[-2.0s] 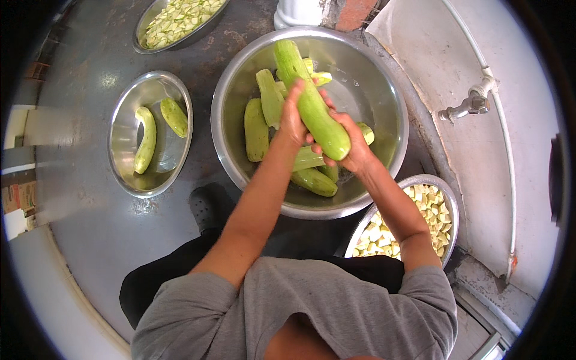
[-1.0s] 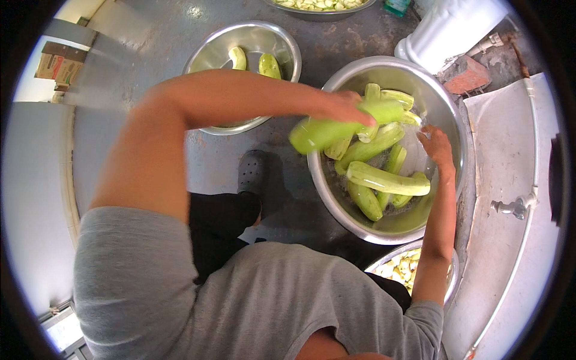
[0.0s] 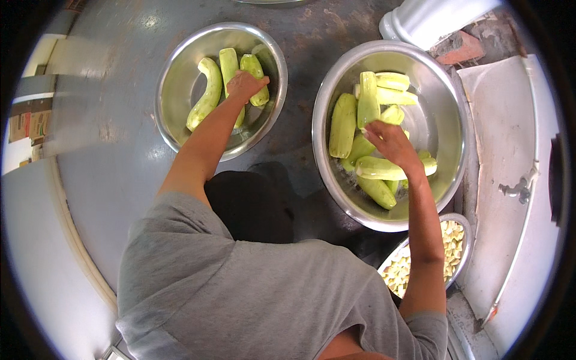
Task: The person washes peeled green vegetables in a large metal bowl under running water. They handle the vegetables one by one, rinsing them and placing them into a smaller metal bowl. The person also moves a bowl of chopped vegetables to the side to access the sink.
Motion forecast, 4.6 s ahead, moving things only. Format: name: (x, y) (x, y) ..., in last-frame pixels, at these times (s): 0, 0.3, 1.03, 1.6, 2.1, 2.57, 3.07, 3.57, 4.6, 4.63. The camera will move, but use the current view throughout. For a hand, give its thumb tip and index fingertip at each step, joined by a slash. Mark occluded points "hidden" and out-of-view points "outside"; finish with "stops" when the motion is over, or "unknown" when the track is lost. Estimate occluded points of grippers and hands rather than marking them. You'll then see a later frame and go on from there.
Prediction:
thick speckled zucchini: (255, 79) (264, 60) (398, 93) (382, 83) (378, 82) (379, 87) (391, 129) (299, 56) (291, 107) (291, 107)
pale peeled zucchini: (368, 101) (368, 101) (368, 101) (368, 101) (368, 101) (368, 101) (368, 101) (368, 101) (427, 131) (429, 133)
left hand: (270, 79)/(246, 81) (253, 48)/(274, 62) (373, 58)/(381, 75) (374, 60)/(374, 68) (371, 62)/(370, 65) (382, 82)/(379, 71) (400, 85)/(404, 103) (296, 52)/(292, 40) (436, 89)/(436, 99) (435, 84)/(436, 94)
right hand: (369, 134)/(371, 128) (305, 102)/(334, 65) (411, 112)/(412, 102) (404, 118)/(397, 105) (398, 119)/(392, 103) (429, 133)/(424, 132) (393, 115)/(410, 97) (401, 110)/(407, 92) (412, 152)/(400, 145) (415, 154)/(402, 146)

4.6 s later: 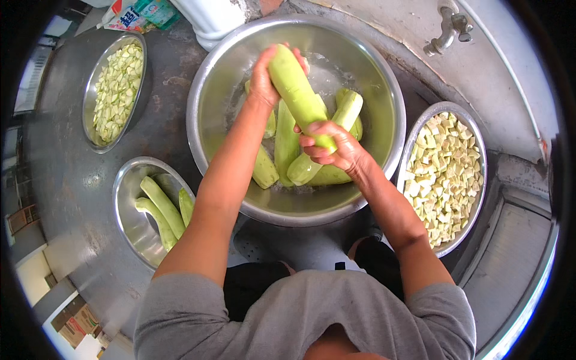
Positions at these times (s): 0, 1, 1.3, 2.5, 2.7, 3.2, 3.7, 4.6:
pale peeled zucchini: (301, 97) (265, 98) (261, 100) (157, 203) (184, 226) stops
short zucchini piece: (250, 77) (250, 77) (250, 77) (291, 74) (276, 65) (280, 85) (275, 90) (269, 100)
left hand: (269, 45)/(284, 47) (249, 78)/(275, 80) (247, 81)/(274, 84) (158, 214)/(143, 206) (177, 153)/(165, 134) (260, 51)/(281, 61) (253, 52)/(276, 62) (260, 73)/(270, 79)
right hand: (313, 127)/(299, 130) (287, 81)/(281, 84) (322, 56)/(318, 63) (298, 86)/(297, 64) (278, 87)/(283, 62) (271, 97)/(278, 77) (280, 85)/(267, 81) (278, 70)/(275, 75)

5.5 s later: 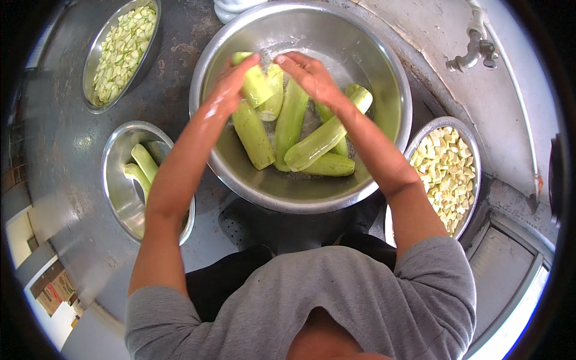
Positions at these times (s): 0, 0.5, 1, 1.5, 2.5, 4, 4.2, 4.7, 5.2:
short zucchini piece: (253, 79) (141, 156) (141, 200) stops
tapered pale zucchini: (271, 93) (271, 93) (274, 79) (295, 56) (276, 70) (275, 60) (288, 70) (269, 70) (271, 59)
left hand: (255, 56)/(256, 57) (154, 149)/(146, 138) (280, 86)/(260, 75) (280, 35)/(292, 42) (261, 55)/(267, 60) (251, 52)/(276, 56) (261, 52)/(288, 57) (241, 57)/(268, 59) (244, 46)/(267, 49)
right hand: (277, 76)/(281, 60) (311, 60)/(316, 59) (324, 52)/(323, 59) (301, 79)/(308, 50) (325, 44)/(328, 59) (281, 69)/(283, 63) (280, 62)/(286, 51) (305, 50)/(303, 57) (299, 72)/(295, 66)

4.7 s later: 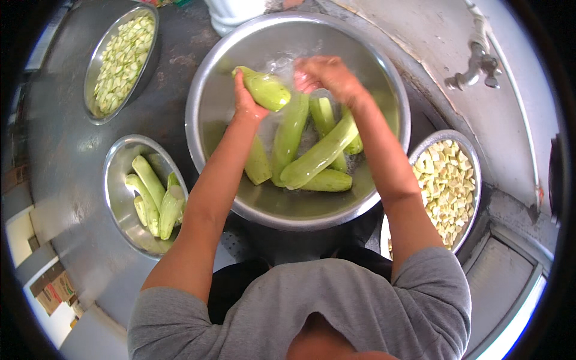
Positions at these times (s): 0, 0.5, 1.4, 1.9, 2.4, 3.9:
tapered pale zucchini: (263, 88) (263, 79) (291, 106) (270, 128) (267, 128) (284, 117)
left hand: (238, 70)/(266, 72) (240, 60)/(264, 62) (298, 90)/(293, 86) (291, 118)/(281, 100) (286, 129)/(263, 114) (284, 127)/(269, 101)
right hand: (302, 64)/(300, 71) (295, 87)/(292, 80) (277, 62)/(283, 55) (289, 93)/(288, 64) (280, 98)/(281, 80) (272, 87)/(282, 101)

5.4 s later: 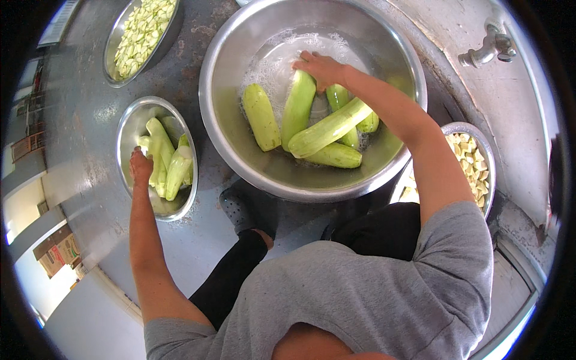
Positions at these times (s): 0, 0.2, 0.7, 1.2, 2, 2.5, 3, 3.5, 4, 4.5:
stout green zucchini: (262, 117) (262, 117) (263, 110) (257, 83) (293, 66) (269, 74) (280, 63) (272, 62) (268, 59) (275, 64)
left hand: (149, 155)/(137, 146) (184, 114)/(177, 103) (267, 98)/(245, 86) (229, 62)/(255, 60) (285, 41)/(277, 47) (229, 59)/(255, 52) (248, 44)/(270, 46) (250, 50)/(274, 47) (246, 54)/(269, 50) (251, 57)/(278, 49)
right hand: (317, 87)/(294, 67) (307, 51)/(303, 42) (268, 59)/(269, 67) (299, 35)/(289, 43) (307, 94)/(314, 60) (342, 42)/(337, 44) (309, 84)/(301, 48) (304, 49)/(309, 64) (279, 69)/(275, 61) (331, 35)/(325, 41)

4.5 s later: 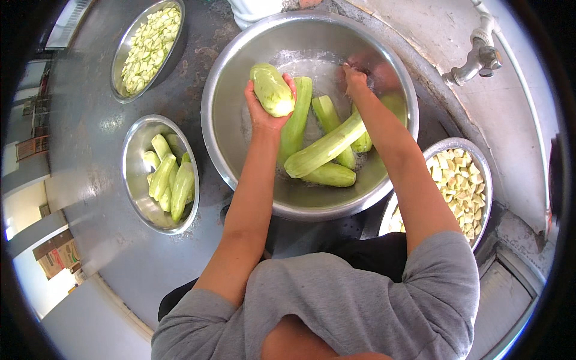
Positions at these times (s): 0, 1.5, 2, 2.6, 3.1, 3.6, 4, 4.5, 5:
stout green zucchini: (272, 89) (264, 92) (261, 97) (260, 124) (142, 170) stops
long peeled zucchini: (295, 120) (295, 120) (295, 120) (295, 120) (271, 124) (278, 109) (281, 107) (287, 97) (289, 97)
left hand: (251, 80)/(276, 73) (238, 77)/(258, 72) (237, 81)/(254, 78) (274, 120)/(262, 99) (149, 173)/(129, 170) (256, 100)/(240, 86) (286, 98)/(276, 98) (263, 41)/(277, 42) (281, 69)/(302, 76)
right hand: (328, 57)/(323, 63) (294, 103)/(278, 85) (294, 63)/(289, 72) (303, 69)/(313, 68) (255, 125)/(264, 90) (289, 78)/(299, 72) (294, 83)/(294, 79) (299, 122)/(293, 106) (301, 107)/(299, 120)

